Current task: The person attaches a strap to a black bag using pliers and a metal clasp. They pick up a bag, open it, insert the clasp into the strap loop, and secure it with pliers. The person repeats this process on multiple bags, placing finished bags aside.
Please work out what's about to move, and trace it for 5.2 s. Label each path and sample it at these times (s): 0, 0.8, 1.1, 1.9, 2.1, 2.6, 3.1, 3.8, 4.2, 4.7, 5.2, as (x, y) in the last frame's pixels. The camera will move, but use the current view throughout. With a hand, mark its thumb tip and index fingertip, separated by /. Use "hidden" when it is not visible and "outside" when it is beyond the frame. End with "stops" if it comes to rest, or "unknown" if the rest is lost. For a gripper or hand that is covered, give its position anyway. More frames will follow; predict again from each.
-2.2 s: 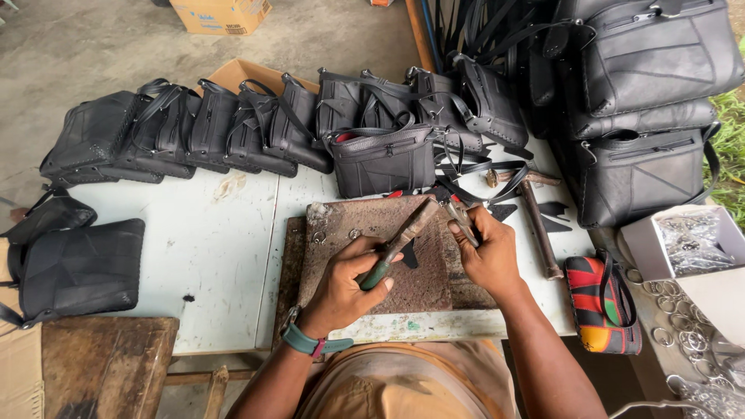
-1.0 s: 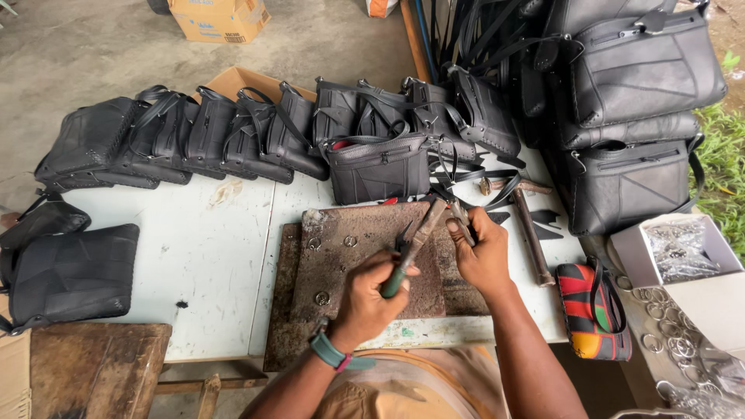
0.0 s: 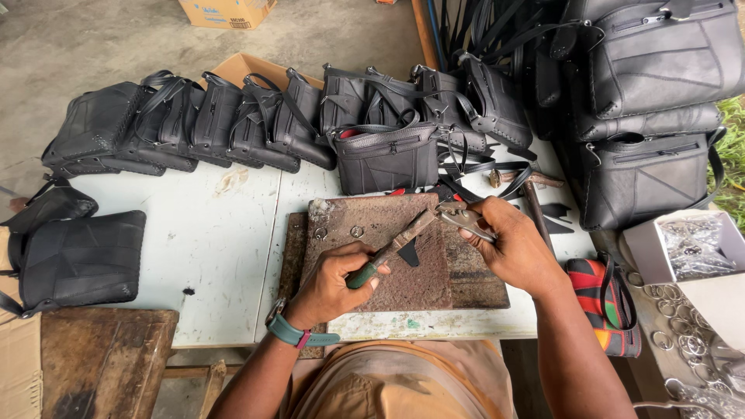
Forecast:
green-handled pliers: (388, 250) (318, 267) stops
silver slip-joint pliers: (470, 225) (450, 225) (450, 226) (448, 231) (447, 231) (474, 236) (480, 242) (468, 234) stops
black leather zipper pull tab: (409, 253) (409, 253) (409, 253) (409, 253) (409, 253) (409, 253) (414, 250) (416, 207) (415, 208) (433, 209) (419, 214)
small metal ring clasp: (438, 212) (423, 199) (424, 201) (420, 203) (420, 203) (447, 212) (458, 218) (445, 209) (442, 210) (455, 203) (448, 206)
left hand: (374, 282)/(384, 272) (416, 251)/(393, 197) (425, 212)/(422, 194) (415, 208)/(418, 201) (412, 208)/(417, 202) (400, 257)/(403, 260) (409, 265)/(417, 260) (432, 220)/(432, 208) (428, 217)/(428, 207) (451, 225)/(448, 205) (440, 216)/(437, 206)
right hand: (461, 235)/(472, 218) (445, 233)/(458, 236) (442, 233)/(460, 239) (438, 245)/(450, 251) (438, 246)/(448, 251) (466, 247)/(480, 254) (470, 251)/(483, 259) (460, 242)/(475, 248) (460, 244)/(471, 250) (461, 233)/(469, 242) (460, 240)/(475, 247)

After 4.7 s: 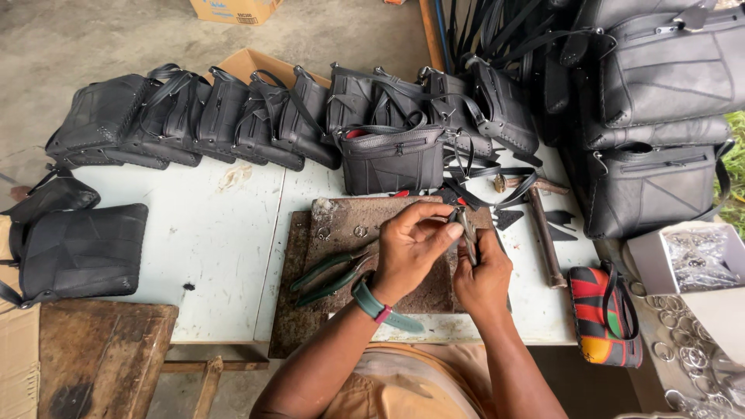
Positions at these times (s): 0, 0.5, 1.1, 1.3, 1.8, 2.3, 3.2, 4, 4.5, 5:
silver slip-joint pliers: (468, 235) (468, 239) (494, 223) (498, 218) (498, 219) (501, 229) (480, 247) (491, 245) (485, 240) (469, 246)
black leather zip bag with strap: (393, 161) (393, 161) (393, 161) (402, 148) (395, 151) (411, 160) (455, 266) (469, 264) (458, 249) (441, 260)
black leather zipper pull tab: (438, 218) (422, 223) hidden hidden hidden hidden hidden hidden hidden hidden
small metal ring clasp: (458, 208) (451, 211) (489, 196) (493, 193) (493, 195) (495, 203) hidden hidden hidden hidden
left hand: (454, 230)/(451, 210) (442, 221)/(440, 212) (421, 141)/(426, 135) (387, 106)/(395, 98) (375, 112)/(362, 119) (396, 117)/(389, 116) (434, 232)/(434, 229) (458, 227)/(460, 223) (456, 238)/(459, 217) (452, 231)/(451, 220)
right hand: (462, 239)/(471, 248) (462, 245)/(476, 254) (484, 220)/(494, 239) (486, 216)/(494, 234) (486, 218)/(496, 237) (492, 230)/(500, 244) (471, 252)/(484, 255) (487, 252)/(499, 254) (486, 248)/(493, 242) (463, 249)/(471, 254)

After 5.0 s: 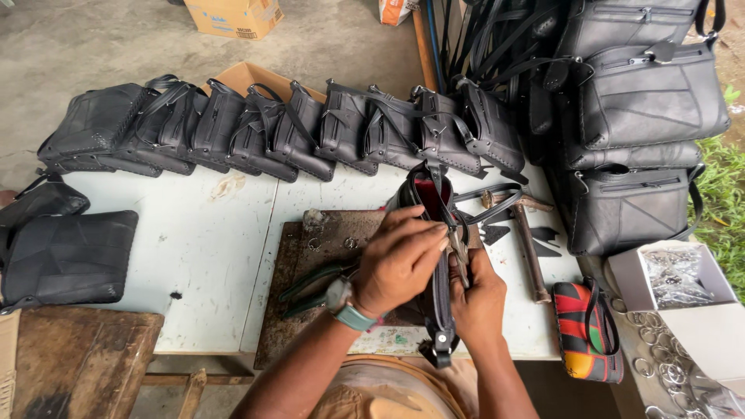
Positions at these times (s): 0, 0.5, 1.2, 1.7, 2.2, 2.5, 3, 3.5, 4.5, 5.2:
silver slip-joint pliers: (460, 257) (469, 271) (461, 254) (466, 272) (478, 265) (475, 265) (453, 261) (451, 274) (461, 274) (450, 280)
black leather zip bag with strap: (433, 265) (420, 280) (432, 271) (417, 274) (420, 284) (420, 284) (427, 266) (418, 274) stops
small metal ring clasp: hidden (443, 247) (452, 231) (438, 249) hidden hidden hidden hidden (426, 252) (423, 256)
left hand: (443, 241)/(443, 230) (434, 251)/(435, 245) (449, 250)/(438, 233) (424, 253)/(424, 244) (428, 258)/(427, 251) (427, 251)/(426, 242) (434, 247)/(432, 228) (418, 251)/(420, 240) (414, 255)/(414, 248) (413, 258)/(415, 249)
right hand: (454, 260)/(461, 265) (463, 281)/(487, 284) (449, 268)/(456, 283) (457, 284)/(468, 276) (500, 281)/(503, 259) (491, 278)/(499, 267) (454, 270)/(459, 271) (447, 284)/(460, 276) (464, 292)/(484, 278) (446, 295)/(459, 298)

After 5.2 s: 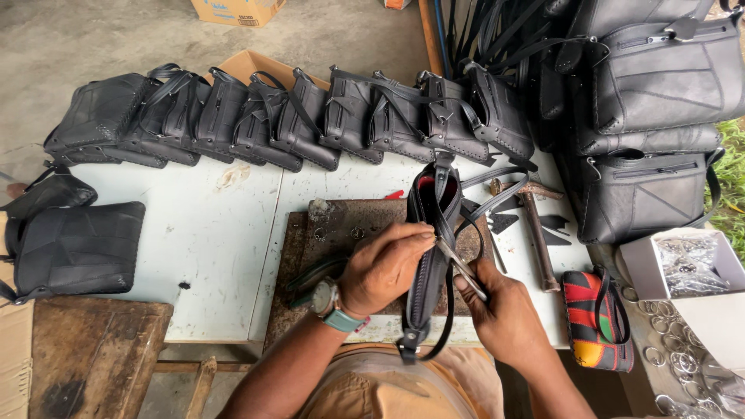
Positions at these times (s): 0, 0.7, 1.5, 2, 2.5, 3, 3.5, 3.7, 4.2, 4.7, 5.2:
silver slip-joint pliers: (461, 268) (482, 261) (485, 258) (494, 270) (498, 263) (497, 268) (497, 278) (497, 278) (486, 264) (511, 206) (503, 217)
black leather zip bag with strap: (427, 262) (424, 270) (428, 274) (429, 286) (432, 284) (430, 286) (427, 290) (431, 292) (427, 284) (416, 265) (431, 270)
black leather zipper pull tab: hidden hidden hidden hidden hidden hidden hidden hidden hidden (385, 239) (423, 243)
small metal ring clasp: (435, 243) (432, 247) (435, 254) (439, 265) (444, 260) (443, 265) (443, 273) (443, 274) (441, 259) hidden hidden
left hand: (424, 245)/(426, 235) (415, 249)/(418, 243) (420, 253)/(423, 249) (425, 262)/(426, 260) (426, 257)/(430, 254) (427, 264)/(430, 260) (425, 275)/(430, 270) (423, 273)/(428, 270) (426, 257)/(426, 255) (405, 237)/(405, 231) (416, 244)/(418, 227)
right hand: (457, 282)/(470, 285) (515, 277)/(509, 241) (519, 264)/(520, 244) (530, 275)/(539, 269) (539, 273)/(537, 254) (537, 280)/(538, 258) (532, 277)/(544, 273) (535, 287)/(542, 272) (520, 261)/(525, 259) (510, 230)/(535, 224) (505, 241)/(528, 205)

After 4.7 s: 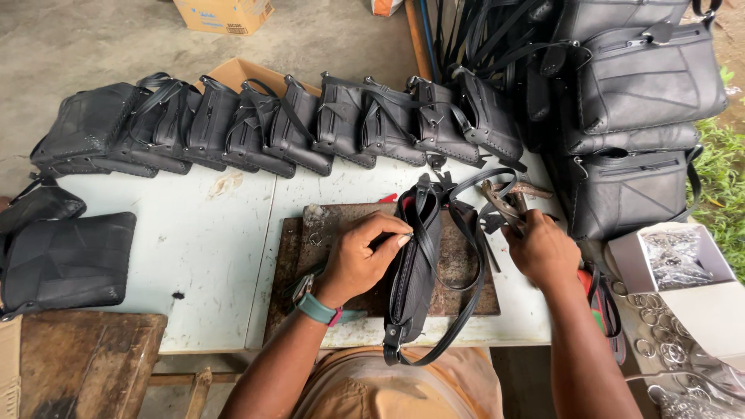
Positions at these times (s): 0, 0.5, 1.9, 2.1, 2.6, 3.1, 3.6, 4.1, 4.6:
silver slip-joint pliers: (504, 206) (498, 217) hidden hidden hidden hidden (456, 233) stops
black leather zip bag with strap: (416, 265) (429, 270) (421, 205) (426, 184) (431, 140) (424, 131) (409, 145) (376, 136) (269, 148)
black leather zipper pull tab: (384, 241) (421, 244) (417, 192) (384, 148) (445, 159) (439, 137) (421, 150) (396, 144) (302, 163)
left hand: (403, 238)/(403, 232) (414, 245)/(416, 229) (420, 177)/(410, 164) (385, 134)/(377, 118) (372, 160)/(349, 78) (401, 134)/(370, 84) (385, 142)/(358, 89) (357, 131)/(330, 84) (266, 136)/(253, 79)
right hand: (504, 230)/(529, 223) (499, 240)/(521, 204) (458, 209)/(460, 189) (486, 194)/(496, 174) (502, 163)/(519, 142) (427, 173)/(472, 138) (461, 135)/(456, 115) outside outside

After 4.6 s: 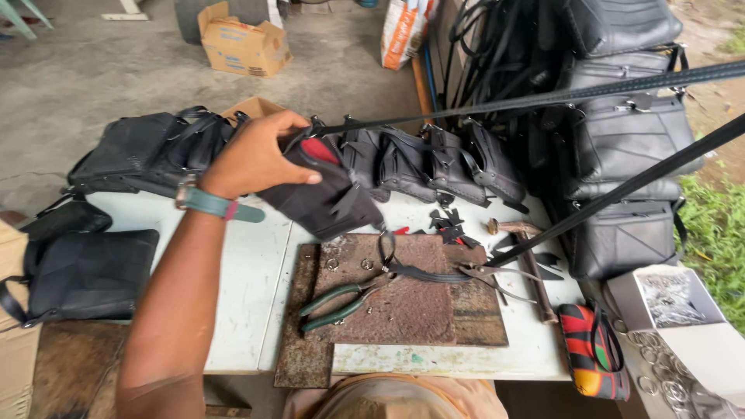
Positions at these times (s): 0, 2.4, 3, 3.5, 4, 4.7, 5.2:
black leather zip bag with strap: (324, 190) (273, 148) (362, 233) (238, 46) (144, 100) (142, 129) (142, 129)
flat black bag with red lining: (92, 275) (92, 275) (92, 275) (92, 275) (92, 275) (101, 265) (201, 258)
black leather zipper pull tab: (345, 204) (290, 142) hidden hidden hidden hidden hidden
left hand: (316, 178)/(310, 129) (257, 137)/(235, 96) (352, 196)/(360, 165) (176, 16)/(162, 15) (112, 69)/(70, 79) (82, 235)/(14, 241) (175, 259)/(152, 247)
right hand: (633, 72)/outside (726, 58)/(728, 20) unknown

